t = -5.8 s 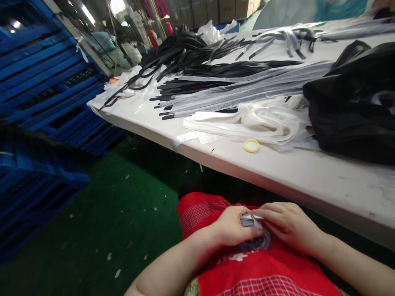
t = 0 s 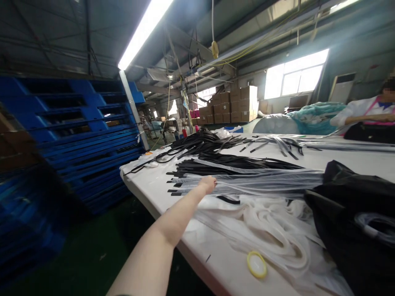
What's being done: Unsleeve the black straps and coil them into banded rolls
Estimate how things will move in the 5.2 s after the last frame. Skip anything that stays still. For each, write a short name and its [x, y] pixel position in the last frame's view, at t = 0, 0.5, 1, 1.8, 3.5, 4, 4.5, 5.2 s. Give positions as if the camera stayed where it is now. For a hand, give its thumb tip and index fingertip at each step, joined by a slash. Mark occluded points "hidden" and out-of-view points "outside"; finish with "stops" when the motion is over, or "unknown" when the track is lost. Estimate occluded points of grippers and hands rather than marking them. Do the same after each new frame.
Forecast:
black strap in translucent sleeve: [225, 184] [261, 279] outside outside hidden hidden outside outside
left hand: [219, 188]/[216, 187] outside outside outside unknown

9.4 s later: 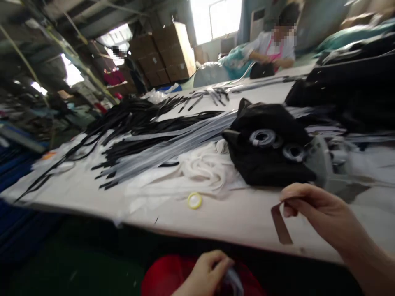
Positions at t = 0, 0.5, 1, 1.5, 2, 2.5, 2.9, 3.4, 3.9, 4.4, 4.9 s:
black strap in translucent sleeve: [231, 282] outside outside outside outside outside outside outside outside outside outside
white label band: hidden outside [235, 219] [254, 205] [254, 205] [255, 205] [256, 203] [272, 186] outside outside outside
brown backing paper strip: [281, 224] [244, 229] [220, 233] [247, 211] [248, 209] [248, 209] [251, 209] [259, 227] stops
left hand: [230, 262]/[230, 271] outside outside outside [200, 292]/[212, 295] [200, 292]/outside [200, 294]/outside outside outside outside outside
right hand: [291, 197]/[289, 194] outside/[207, 277] [250, 239]/[244, 233] [259, 218]/[260, 215] [260, 214]/[260, 215] [258, 212]/[260, 215] [259, 211]/[262, 210] [276, 197]/[274, 192] outside outside outside

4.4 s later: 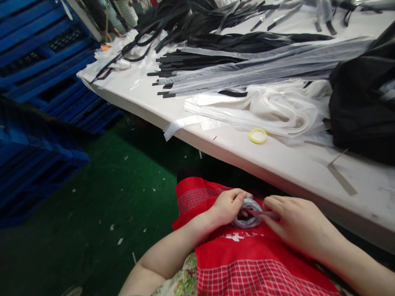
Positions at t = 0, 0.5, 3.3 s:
black strap in translucent sleeve: [247, 213] [254, 219] [273, 191]
white label band: [260, 214] [257, 212] [273, 190]
left hand: [247, 193]/[252, 199] [257, 208]/[258, 211] [279, 191]/[272, 185]
right hand: [258, 214]/[265, 218] [253, 199]/[258, 205] [394, 187]/[355, 186]

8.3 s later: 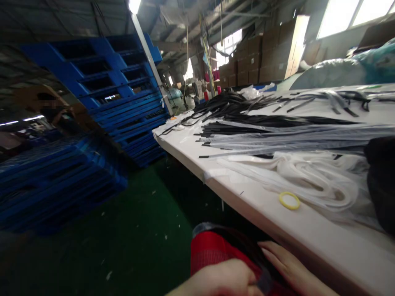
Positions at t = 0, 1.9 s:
black strap in translucent sleeve: [238, 244] [259, 218]
right hand: [262, 254]/[255, 252] [266, 223]/[259, 208]

